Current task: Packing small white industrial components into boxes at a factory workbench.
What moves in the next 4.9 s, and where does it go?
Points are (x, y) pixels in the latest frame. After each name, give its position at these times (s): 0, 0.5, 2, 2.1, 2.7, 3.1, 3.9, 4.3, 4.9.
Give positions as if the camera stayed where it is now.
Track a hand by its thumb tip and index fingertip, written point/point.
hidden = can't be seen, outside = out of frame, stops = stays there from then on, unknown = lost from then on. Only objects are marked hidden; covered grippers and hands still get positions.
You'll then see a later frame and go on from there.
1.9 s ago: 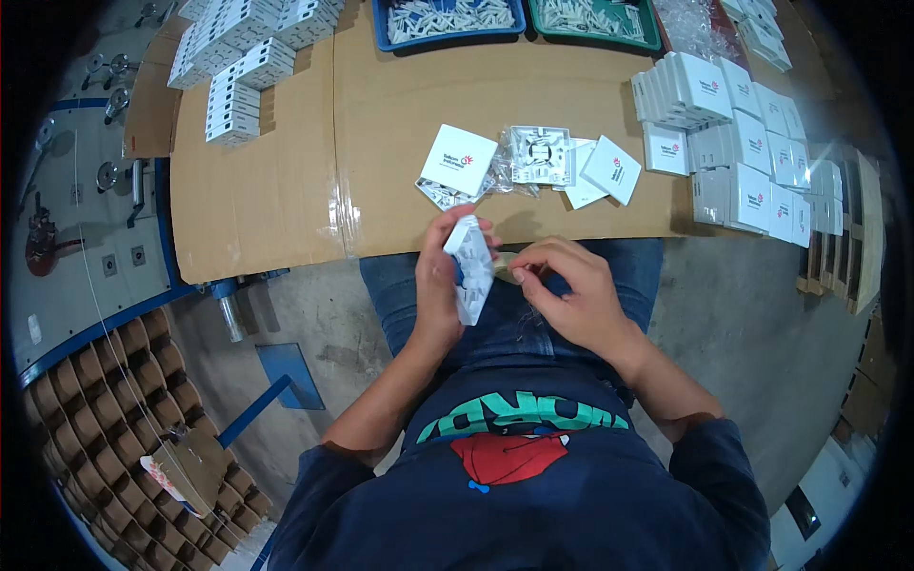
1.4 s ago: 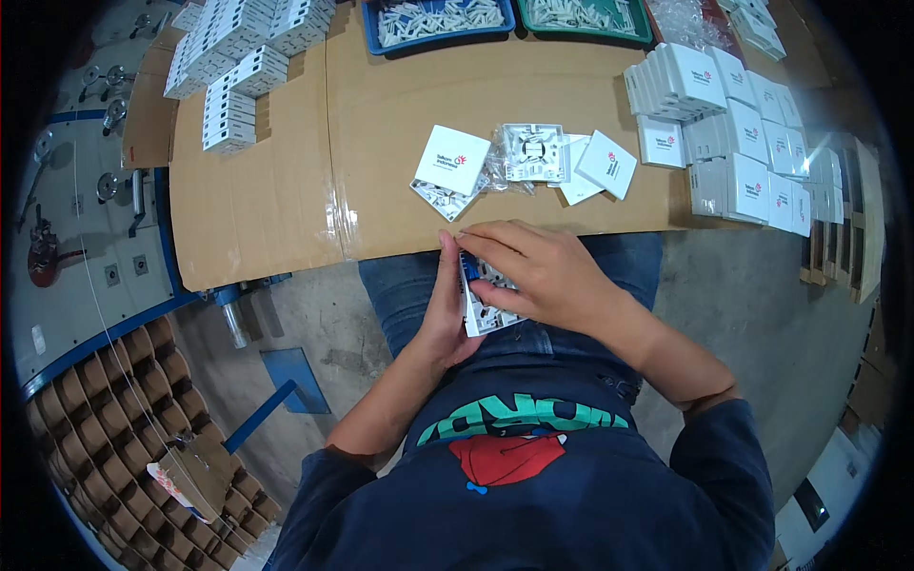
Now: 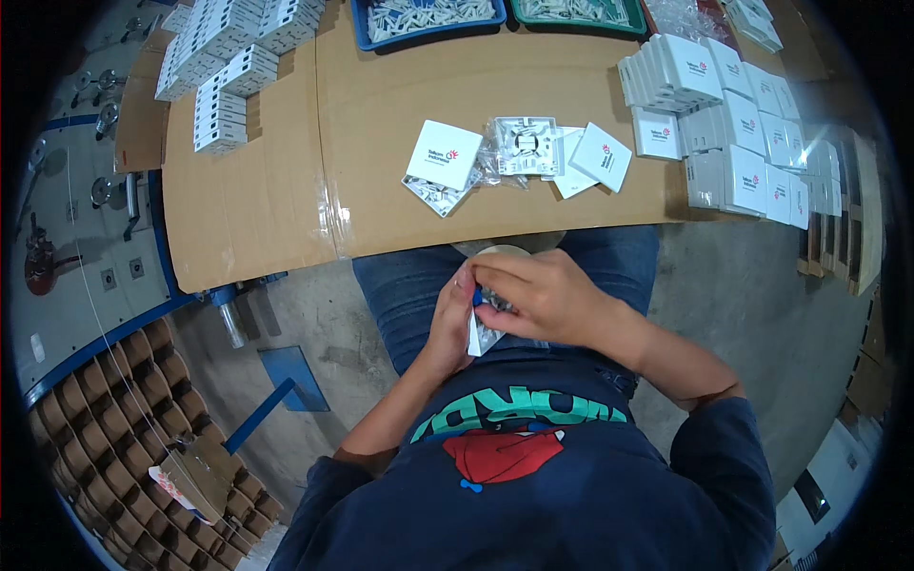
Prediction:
white square plastic housing base: (483, 317) (481, 322) (456, 257) (462, 248) (478, 216) (470, 224) (481, 245) (448, 233) (431, 232)
white square lid with red logo: (601, 156) (601, 156) (596, 156) (596, 155) (547, 211) (512, 212) (497, 243) (473, 235) (459, 233)
small clear plastic parts bag: (497, 298) (493, 302) hidden hidden hidden (477, 214) hidden hidden hidden
left hand: (456, 266)/(500, 261) (461, 277)/(499, 266) (403, 231)/(465, 212) (411, 220)/(475, 203) (485, 255)/(465, 162) (428, 210)/(457, 157) (515, 288)/(495, 203) (435, 260)/(442, 182) (390, 256)/(422, 180)
right hand: (489, 314)/(479, 280) (492, 317)/(480, 283) (595, 177)/(603, 145) (593, 191)/(598, 147) (569, 271)/(526, 165) (512, 279)/(516, 159) (504, 198)/(478, 233) (478, 302)/(481, 198) (467, 300)/(464, 204)

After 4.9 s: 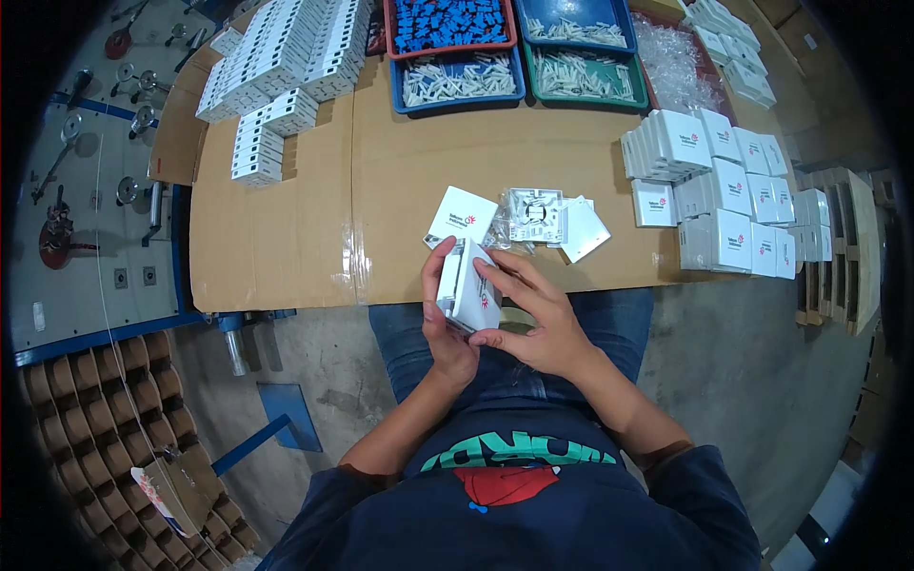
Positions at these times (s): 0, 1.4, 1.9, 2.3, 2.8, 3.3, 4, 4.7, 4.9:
white square plastic housing base: (451, 285) (519, 301) (540, 318) (533, 293) (535, 293) (524, 285) (493, 290) stops
white square lid with red logo: (476, 288) (528, 306) (547, 324) (541, 299) (541, 300) (531, 292) (525, 289) stops
left hand: (416, 302)/(445, 240) (539, 323)/(527, 250) (554, 338)/(555, 266) (547, 320)/(530, 271) (545, 314)/(534, 276) (538, 296)/(528, 271) (482, 248)/(518, 232) (479, 252)/(525, 249) (479, 252)/(526, 250)
right hand: (477, 348)/(481, 264) (580, 232)/(538, 273) (611, 237)/(561, 285) (615, 234)/(548, 266) (603, 220)/(553, 267) (582, 214)/(549, 254) (531, 334)/(523, 252) stops

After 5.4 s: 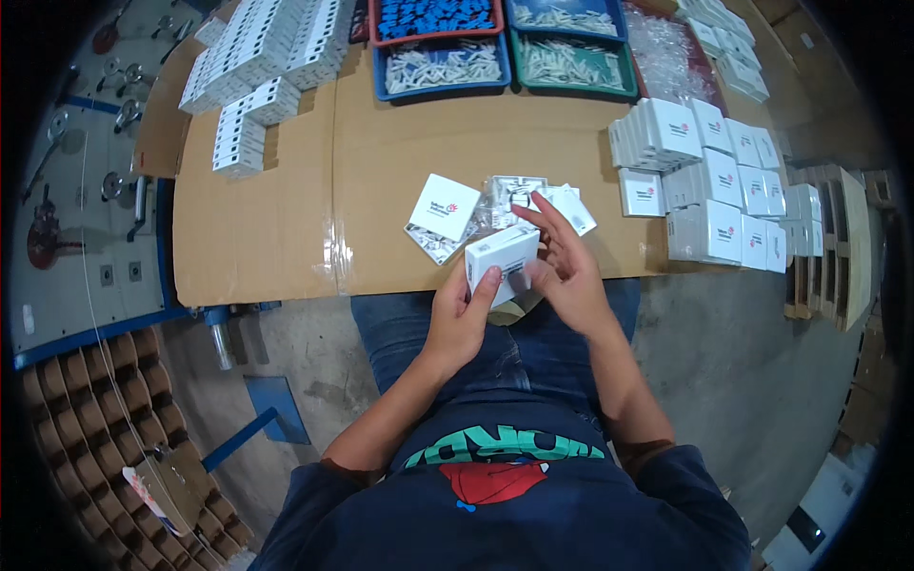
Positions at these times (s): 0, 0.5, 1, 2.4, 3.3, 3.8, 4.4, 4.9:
white square plastic housing base: (493, 258) (528, 279) (516, 255) hidden hidden hidden hidden hidden
white square lid with red logo: (507, 268) (532, 286) (511, 263) (646, 194) (646, 194) (646, 194) hidden hidden
white square box with red logo: (444, 207) (444, 207) (444, 207) (446, 206) (427, 223) (508, 238) (650, 202) (654, 197)
white square lid with red logo: (573, 211) (573, 211) (573, 211) (573, 211) (564, 227) (577, 225) stops
left hand: (495, 269)/(499, 247) (531, 306)/(526, 264) (517, 257)/(513, 231) (455, 233)/(424, 195) (389, 230)/(428, 183) (464, 210)/(501, 219) (508, 282)/(492, 244) (512, 292)/(506, 259)
right hand: (525, 268)/(518, 218) (611, 209)/(546, 246) (568, 217)/(540, 226) (631, 233)/(635, 223) (567, 236)/(581, 212) (535, 263)/(542, 232) (641, 223)/(637, 225) (653, 220)/(649, 221)

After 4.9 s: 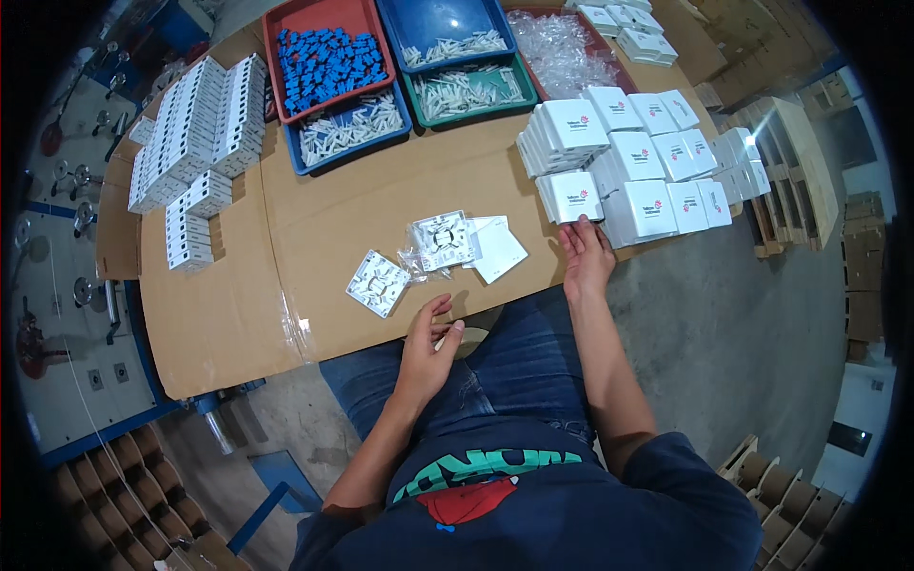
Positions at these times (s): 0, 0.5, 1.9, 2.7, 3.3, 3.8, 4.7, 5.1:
white square plastic housing base: (444, 240) (444, 240) (434, 237) (443, 269) (450, 277) (441, 284) (445, 294) (445, 295)
white square lid with red logo: (498, 251) (498, 251) (523, 242) (508, 274) (499, 280) (467, 285) (470, 290) (472, 292)
left hand: (460, 326)/(448, 297) (425, 271)/(409, 249) (422, 227)/(425, 204) (407, 247)/(445, 227) (414, 247)/(458, 244) (422, 251)/(468, 250) (421, 254)/(466, 239) (422, 257)/(468, 237)
right hand: (584, 218)/(582, 219) (539, 244)/(547, 235) (563, 216)/(517, 198) (543, 292)/(493, 223) (523, 296)/(482, 231) (467, 332)/(460, 250) (474, 330)/(462, 252) (476, 334)/(463, 257)

